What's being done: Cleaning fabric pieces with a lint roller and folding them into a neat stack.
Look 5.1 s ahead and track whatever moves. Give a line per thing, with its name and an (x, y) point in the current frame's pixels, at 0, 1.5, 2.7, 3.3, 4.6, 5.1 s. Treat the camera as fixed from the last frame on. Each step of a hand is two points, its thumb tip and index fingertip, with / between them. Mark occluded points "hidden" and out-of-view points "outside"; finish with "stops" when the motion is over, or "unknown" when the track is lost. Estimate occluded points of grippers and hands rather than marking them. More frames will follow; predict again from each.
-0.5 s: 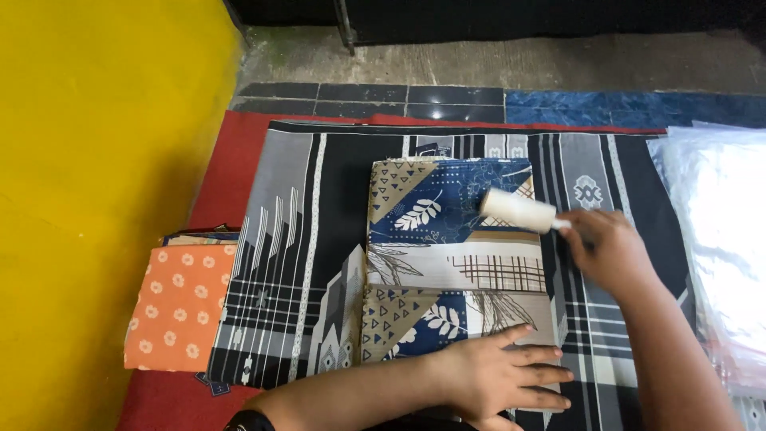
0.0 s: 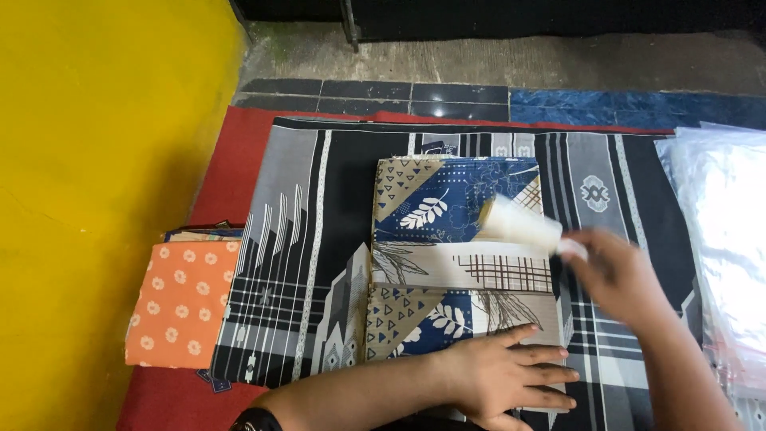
white lint roller: (523, 226) (489, 181) (401, 245) (420, 295) (487, 161) (524, 274)
left hand: (527, 429)/(569, 403) (524, 414)/(559, 401) (531, 420)/(564, 403) (529, 399)/(563, 393) (525, 428)/(568, 406) (533, 426)/(572, 401)
right hand: (569, 258)/(566, 241) (530, 212)/(529, 200) (446, 251)/(444, 251) (478, 307)/(464, 290) (530, 188)/(526, 176) (575, 296)/(568, 282)

